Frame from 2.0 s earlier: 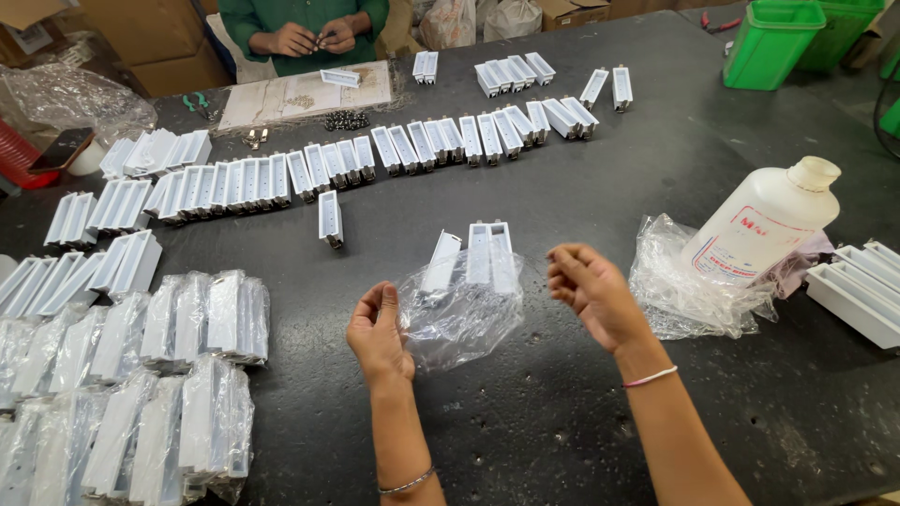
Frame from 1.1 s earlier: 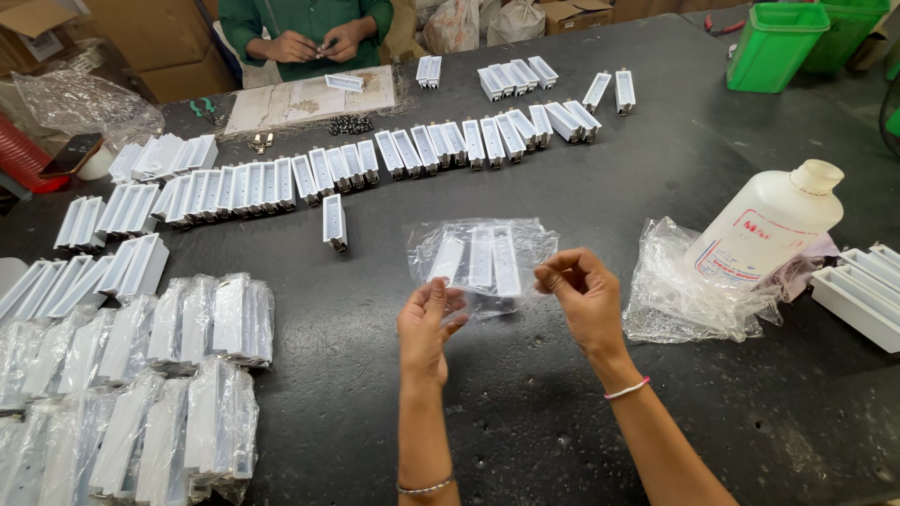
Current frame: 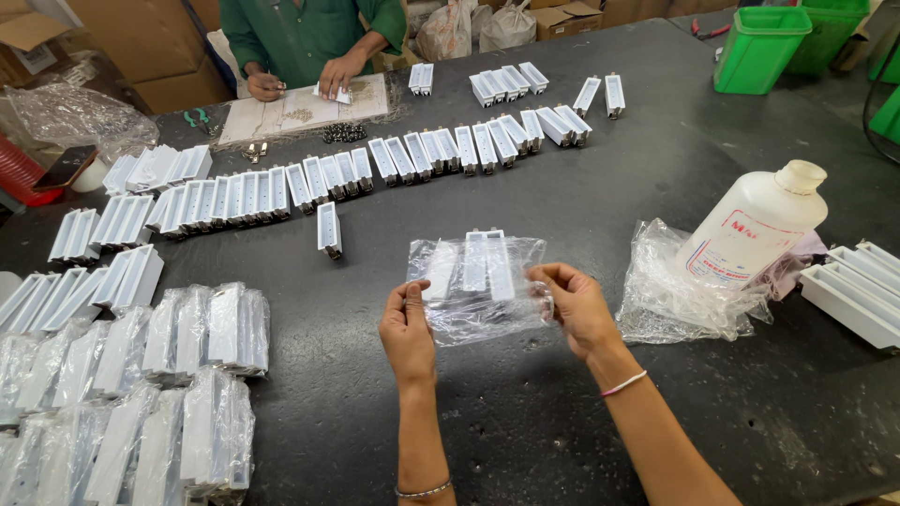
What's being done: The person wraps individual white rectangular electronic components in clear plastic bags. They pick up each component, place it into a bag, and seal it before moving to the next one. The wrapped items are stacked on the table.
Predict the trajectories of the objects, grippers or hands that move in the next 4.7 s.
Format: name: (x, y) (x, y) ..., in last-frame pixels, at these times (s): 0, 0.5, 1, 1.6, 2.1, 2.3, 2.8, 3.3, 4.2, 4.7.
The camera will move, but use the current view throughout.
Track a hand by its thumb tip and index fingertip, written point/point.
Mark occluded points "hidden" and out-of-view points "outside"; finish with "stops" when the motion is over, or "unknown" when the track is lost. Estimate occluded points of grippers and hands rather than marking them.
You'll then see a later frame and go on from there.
clear plastic bag: (478, 290) (477, 342) (494, 339) (465, 334) (442, 338) (397, 356) (394, 372) (354, 407) (318, 404) (394, 335)
white rectangular component: (499, 264) (499, 264) (499, 264) (499, 264) (499, 264) (499, 264) (499, 264) (504, 267) (453, 327) (439, 326)
left hand: (415, 287)/(431, 287) (414, 289)/(423, 292) (447, 293)/(447, 292) (399, 291)/(402, 296) (380, 288)/(346, 291) (476, 304)/(434, 291) (407, 328)/(407, 314) (403, 357)/(433, 343) (350, 352)/(350, 350) (461, 358)/(468, 299)
right hand: (536, 274)/(528, 278) (525, 284)/(521, 283) (535, 271)/(527, 289) (543, 270)/(531, 284) (491, 313)/(502, 318) (481, 328)/(487, 331) (473, 329)/(474, 336) (498, 312)/(519, 301) (489, 311)/(490, 324) (484, 315)/(467, 323)

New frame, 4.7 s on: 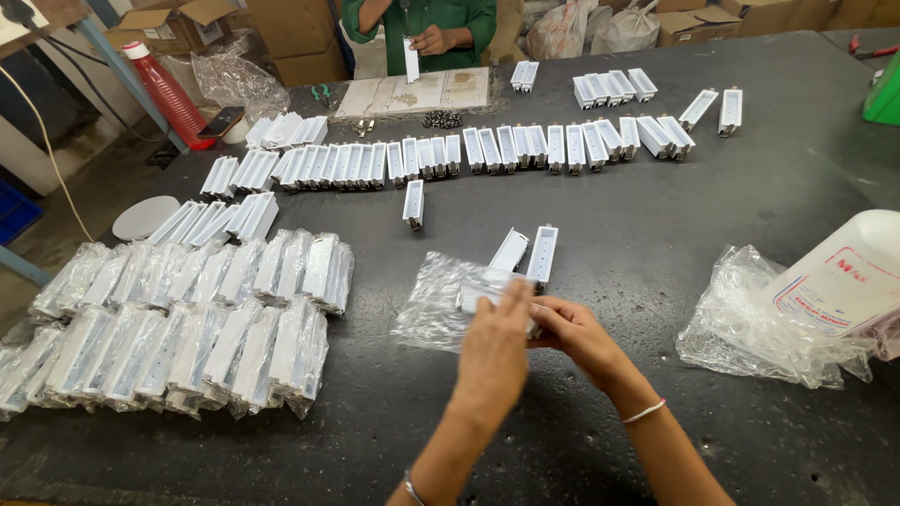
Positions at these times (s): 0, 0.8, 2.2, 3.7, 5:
clear plastic bag: (450, 305) (510, 261) (499, 288) (538, 300) (533, 313)
white rectangular component: (492, 306) (522, 268) (496, 304) (555, 308) (537, 327)
left hand: (507, 340)/(523, 286) (503, 267)/(507, 247) (477, 284)/(476, 277) (485, 274)/(490, 262) (536, 310)/(523, 288)
right hand: (536, 305)/(519, 311) (545, 299)/(536, 287) (520, 314)/(529, 304) (575, 293)/(563, 279) (555, 316)/(542, 296)

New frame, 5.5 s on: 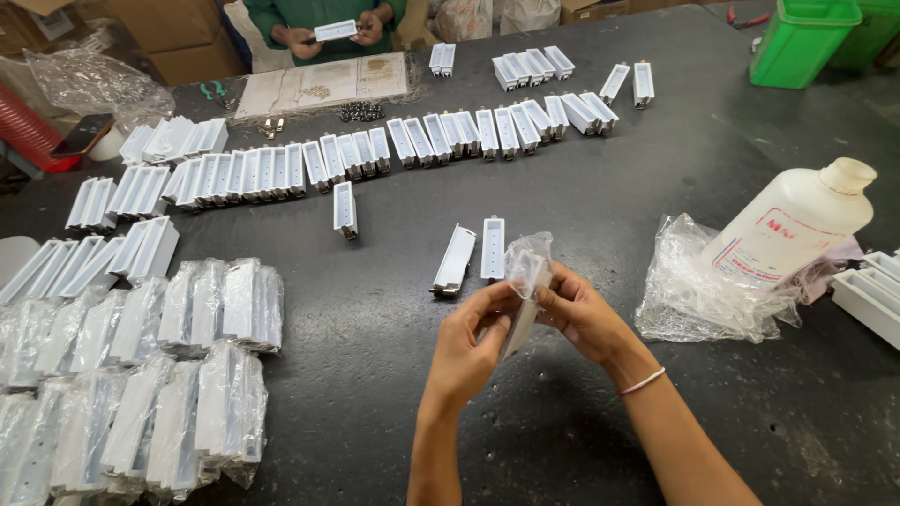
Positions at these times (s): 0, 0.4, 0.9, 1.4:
left hand: (504, 318)/(517, 283) (496, 336)/(515, 273) (519, 334)/(484, 256) (520, 311)/(494, 258)

